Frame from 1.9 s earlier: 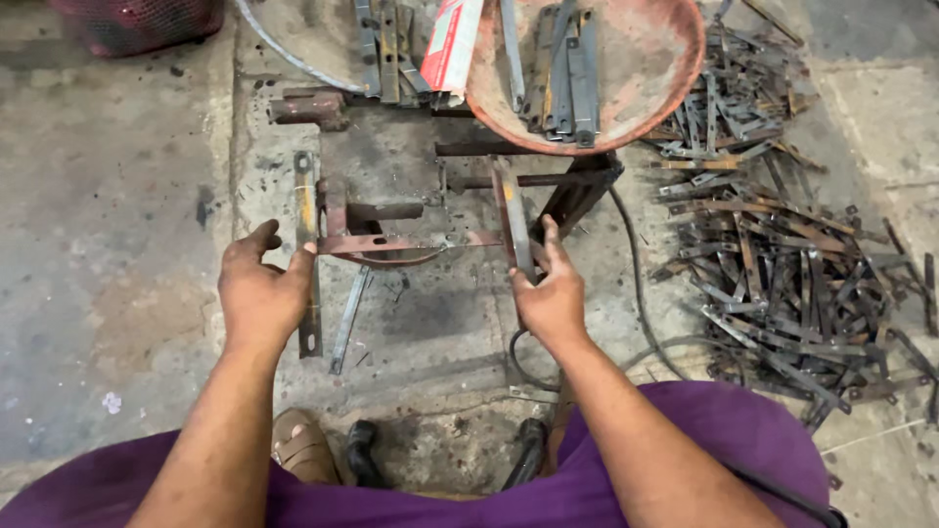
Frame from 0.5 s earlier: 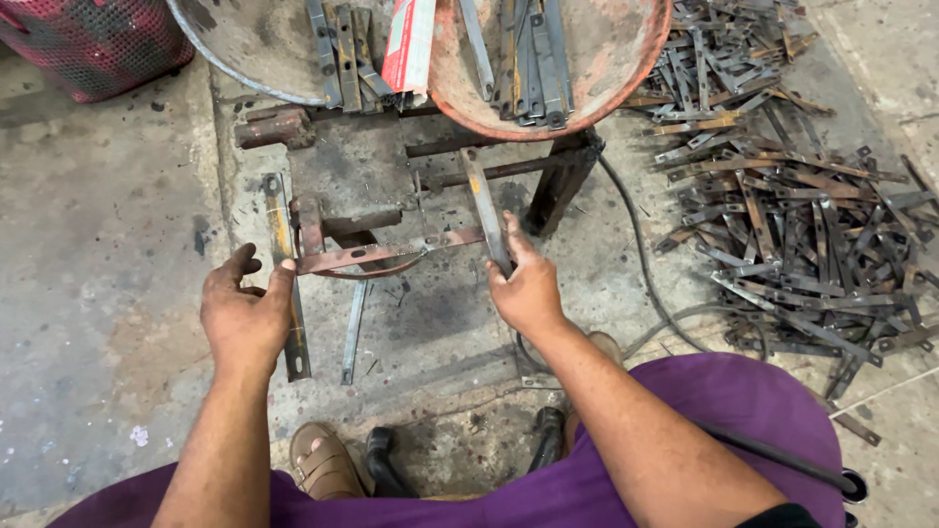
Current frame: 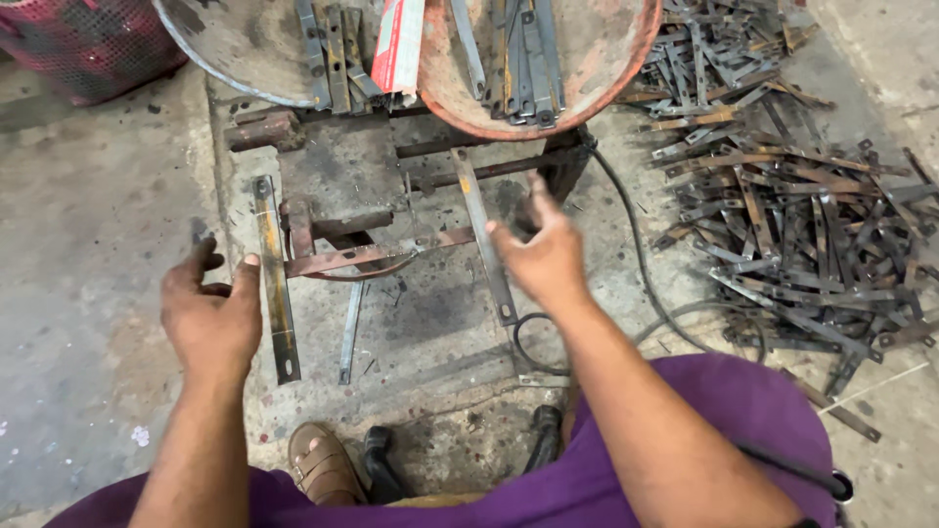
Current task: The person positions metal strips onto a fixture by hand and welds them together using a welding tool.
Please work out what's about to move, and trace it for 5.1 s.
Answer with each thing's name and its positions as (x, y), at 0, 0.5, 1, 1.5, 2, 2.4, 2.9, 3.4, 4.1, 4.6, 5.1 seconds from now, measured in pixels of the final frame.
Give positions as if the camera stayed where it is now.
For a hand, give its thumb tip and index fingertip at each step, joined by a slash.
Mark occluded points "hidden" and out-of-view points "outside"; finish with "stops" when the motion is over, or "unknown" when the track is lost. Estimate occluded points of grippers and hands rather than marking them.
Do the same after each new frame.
yellow and gray metal crossbar: (336, 59) (336, 59) (344, 72) (382, 201) (412, 272) (393, 233) (403, 232) (412, 238) (411, 232) (411, 232) (398, 244)
left hand: (253, 261)/(209, 242) (360, 116)/(341, 111) (345, 127)/(328, 121) (376, 187)/(398, 176) (443, 290)/(445, 259) (419, 242)/(422, 223) (432, 245)/(437, 225) (437, 247)/(441, 227) (368, 255)/(379, 211) (369, 258)/(375, 207) (427, 295)/(424, 237)
right hand: (491, 225)/(538, 169) (526, 228)/(552, 180) (531, 225)/(556, 177) (534, 218)/(555, 173) (511, 226)/(532, 175) (557, 181)/(574, 157) (544, 184)/(560, 159) (532, 194)/(547, 159) (487, 243)/(469, 181) (490, 244)/(467, 181) (807, 227)/(870, 159)

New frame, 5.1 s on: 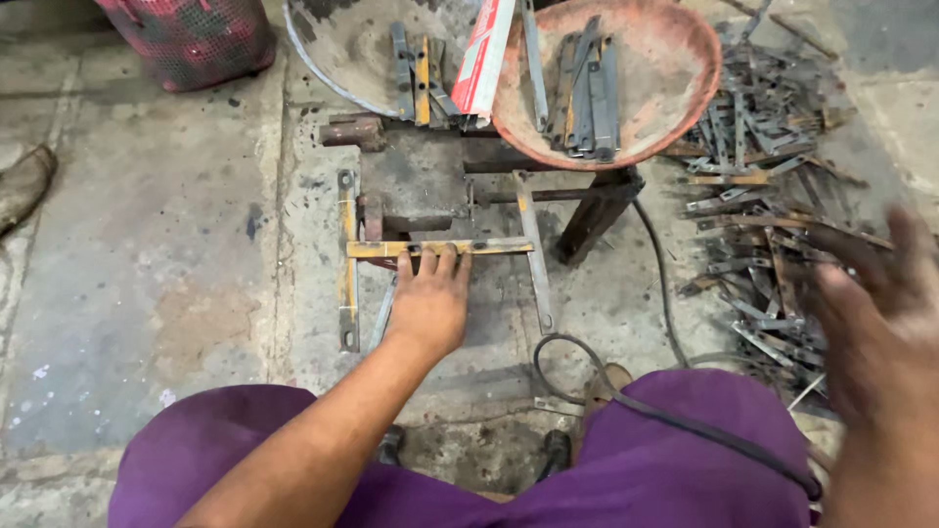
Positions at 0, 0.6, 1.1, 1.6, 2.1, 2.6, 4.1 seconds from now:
yellow and gray metal crossbar: (440, 248) (435, 251) (426, 247) (423, 243) (423, 243) (421, 240) (417, 233)
red and black welding electrode holder: hidden hidden (877, 468) (733, 395) (691, 393) (683, 390) (679, 387)
left hand: (455, 302)/(461, 247) (447, 297)/(451, 253) (441, 297)/(445, 249) (439, 299)/(441, 242) (449, 308)/(443, 243) (446, 306)/(441, 244) (444, 297)/(436, 233)
right hand: (824, 280)/(888, 226) (864, 463)/(868, 459) outside/(933, 452) (668, 413)/(711, 388) (628, 419)/(712, 367) (622, 423)/(711, 365) (617, 417)/(701, 356)

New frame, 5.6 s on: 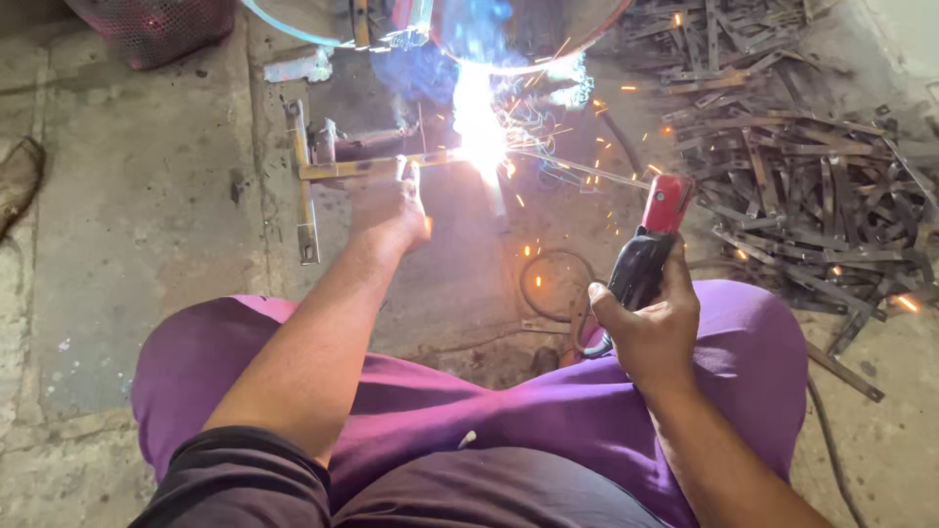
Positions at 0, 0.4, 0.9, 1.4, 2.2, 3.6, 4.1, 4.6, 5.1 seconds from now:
yellow and gray metal crossbar: (389, 163) (389, 164) (420, 175) (420, 177) (432, 170) (412, 174) (419, 171) (417, 170) (389, 192)
red and black welding electrode holder: (648, 252) (650, 244) (345, 399) (289, 363) (285, 365) (301, 355) (313, 339) (424, 264) (640, 222)
left hand: (425, 217)/(409, 159) (417, 228)/(409, 166) (447, 234)/(439, 179) (453, 231)/(443, 175) (462, 219)/(450, 183) (451, 215)/(424, 169) (458, 215)/(444, 182) (451, 231)/(437, 182) (408, 201)/(406, 192)
right hand: (595, 287)/(642, 238) (594, 281)/(637, 242) (379, 442)/(336, 373) (330, 413)/(272, 345) (318, 417)/(279, 342) (335, 405)/(289, 326) (335, 396)/(308, 310) (398, 327)/(436, 226) (653, 217)/(634, 220)

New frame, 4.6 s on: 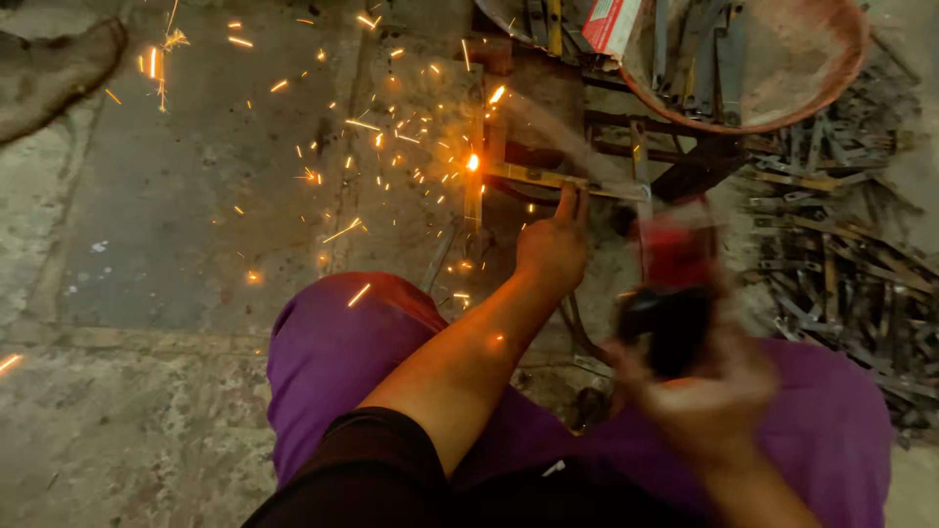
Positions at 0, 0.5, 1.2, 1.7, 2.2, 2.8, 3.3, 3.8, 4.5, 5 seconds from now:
yellow-stained slotted metal strip: (474, 169) (474, 169) (477, 157) (538, 187) (543, 180) (542, 173) (542, 170) (546, 171) (550, 169) (553, 167)
gray slotted metal strip with an orange spot: (643, 194) (643, 194) (643, 175) (451, 33) (452, 27) (455, 17) (463, 19) (470, 18) (479, 11) outside
yellow and gray metal crossbar: (558, 179) (525, 192) (544, 170) (481, 103) (483, 91) (483, 81) (489, 84) (495, 83) (499, 78) (516, 81)
red and black welding electrode holder: (671, 293) (795, 299) (840, 312) (714, 294) (687, 292) (682, 292) (683, 291) (687, 293) (687, 290) (742, 291)
left hand: (572, 247)/(571, 196) (543, 207)/(539, 196) (535, 178)/(546, 164) (486, 119)/(492, 107) (493, 112)/(490, 97) (499, 101)/(498, 92) (499, 104)/(495, 80) (506, 100)/(503, 78) (511, 101)/(496, 63) (525, 107)/(528, 77)
right hand: (611, 342)/(701, 262) (816, 300)/(785, 295) (824, 308)/(825, 302) (670, 327)/(742, 269) (645, 329)/(706, 263) (642, 328)/(703, 257) (641, 330)/(704, 259) (647, 330)/(710, 256) (643, 329)/(702, 254) (711, 288)/(726, 286)

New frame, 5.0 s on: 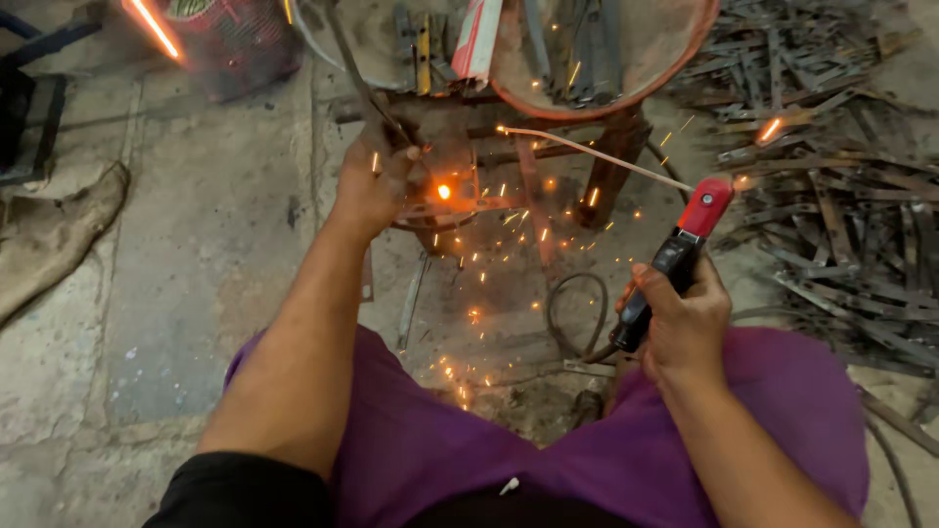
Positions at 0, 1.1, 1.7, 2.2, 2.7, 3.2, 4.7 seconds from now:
yellow-stained slotted metal strip: (445, 195) (282, 67) (276, 64) (285, 62) (281, 61) (275, 62) (438, 117)
gray slotted metal strip with an orange spot: (343, 51) (426, 192) (430, 193) (430, 195) (431, 193) (430, 191) (628, 356)
yellow and gray metal crossbar: (395, 129) (342, 111) (344, 108) (348, 108) (347, 106) (344, 107) hidden
red and black welding electrode holder: (672, 261) (550, 269) (555, 260) (555, 260) (563, 259) (562, 262) (799, 450)
left hand: (411, 148)/(406, 122) (396, 166)/(390, 162) (391, 156)/(392, 157) (398, 162)/(396, 158) (398, 155)/(398, 153) (399, 152)/(396, 152) (573, 262)/(607, 243)
right hand: (636, 268)/(656, 259) (521, 313)/(568, 234) (525, 302)/(560, 228) (523, 306)/(567, 238) (533, 306)/(565, 237) (533, 306)/(559, 247) (837, 444)/(860, 446)

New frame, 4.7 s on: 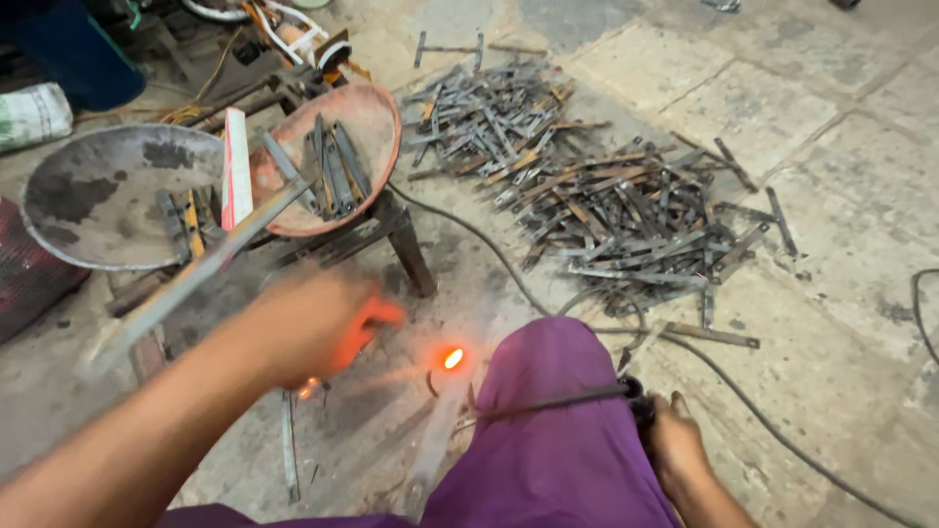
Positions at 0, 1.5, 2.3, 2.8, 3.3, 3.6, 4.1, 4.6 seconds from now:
blue-gray slotted metal strip: hidden hidden hidden (339, 136) (351, 176) (351, 170) (302, 337) (188, 352)
rusty brown slotted metal strip: hidden hidden hidden hidden (368, 180) (362, 162) (315, 327) (308, 271)
dark gray flat metal strip: hidden hidden hidden (323, 153) (323, 213) (326, 200) (284, 210) (284, 210)
left hand: (365, 341)/(390, 316) (337, 372)/(339, 355) (324, 382)/(332, 359) (321, 378)/(329, 356) (323, 356)/(330, 348) (332, 359)/(335, 351) (307, 338)/(324, 336) (223, 389)/(192, 379)
right hand: (653, 392)/(676, 386) (331, 211)/(337, 167) (337, 201)/(345, 142) (366, 174)/(356, 144) (373, 222)/(380, 174) (372, 196)/(377, 158) (333, 358)/(325, 306) (335, 317)/(334, 247)

